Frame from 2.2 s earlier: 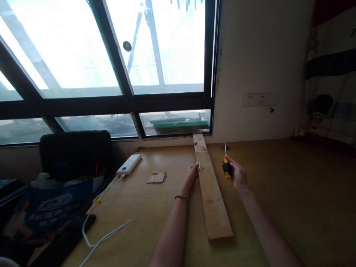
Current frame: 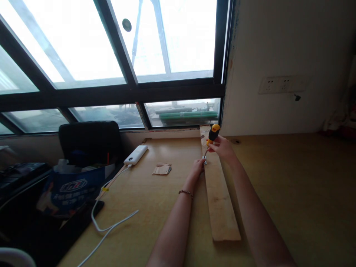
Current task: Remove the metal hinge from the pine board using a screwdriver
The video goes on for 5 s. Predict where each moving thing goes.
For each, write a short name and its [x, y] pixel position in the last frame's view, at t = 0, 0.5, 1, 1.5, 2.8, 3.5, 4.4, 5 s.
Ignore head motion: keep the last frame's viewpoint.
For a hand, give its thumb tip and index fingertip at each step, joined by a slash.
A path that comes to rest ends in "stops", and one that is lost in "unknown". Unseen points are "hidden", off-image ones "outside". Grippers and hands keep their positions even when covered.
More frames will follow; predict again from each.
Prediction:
yellow and black screwdriver: [211, 138] [216, 140] [217, 139] [216, 140] [211, 142] [213, 140] [241, 174] [243, 177]
right hand: [206, 143]/[208, 140] [208, 140]/[213, 139] [209, 139]/[213, 142] [209, 141]/[213, 142] [204, 148]/[206, 145] [204, 144]/[211, 142] [245, 172]/[234, 166] [246, 174]/[236, 169]

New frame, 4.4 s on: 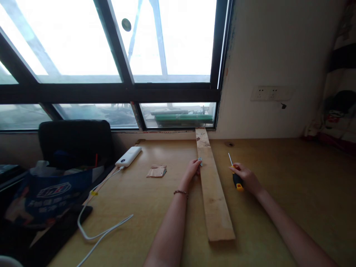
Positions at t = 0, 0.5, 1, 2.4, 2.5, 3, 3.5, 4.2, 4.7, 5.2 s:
small metal hinge: [200, 161] [201, 162] [200, 162] [200, 162] [200, 162] [200, 161] [198, 161] [198, 159] [187, 156] [151, 169]
small metal screw: hidden hidden hidden hidden hidden hidden hidden hidden [205, 153] [176, 202]
left hand: [203, 160]/[202, 164] [203, 160]/[202, 164] [203, 161]/[202, 164] [203, 161]/[202, 162] [203, 161]/[202, 163] [202, 161]/[198, 163] [200, 162]/[198, 160] [200, 160]/[200, 160] [189, 156]/[187, 157] [152, 169]/[150, 170]
right hand: [239, 173]/[229, 168] [240, 175]/[230, 171] [238, 175]/[229, 171] [202, 159]/[203, 158] [202, 159]/[203, 158] [201, 160]/[202, 158] [200, 159]/[201, 158] [200, 157]/[202, 157] [204, 153]/[205, 152] [177, 202]/[176, 203]

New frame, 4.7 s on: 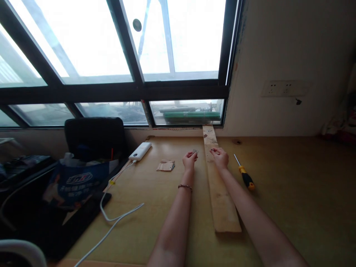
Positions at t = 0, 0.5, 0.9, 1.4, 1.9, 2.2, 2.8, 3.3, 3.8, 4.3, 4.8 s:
small metal hinge: [194, 152] [160, 163] [167, 166] [167, 165] [165, 167] [165, 167] [165, 167] [165, 167] [165, 167] [165, 167] hidden
small metal screw: [212, 150] [184, 193] [179, 201] [180, 201] [202, 178] [201, 179] [202, 180] [202, 181] [175, 167] hidden hidden
left hand: [196, 152]/[194, 153] [161, 163]/[159, 164] [166, 163]/[163, 164] [163, 165]/[161, 164] [197, 174]/[199, 172] [202, 183]/[204, 180] [201, 183]/[202, 179] [202, 183]/[202, 181] [175, 170]/[174, 171] [174, 168]/[172, 168] [174, 167]/[167, 166]
right hand: [211, 149]/[211, 149] [185, 193]/[184, 194] [182, 202]/[179, 202] [182, 201]/[180, 202] [203, 178]/[203, 176] stops

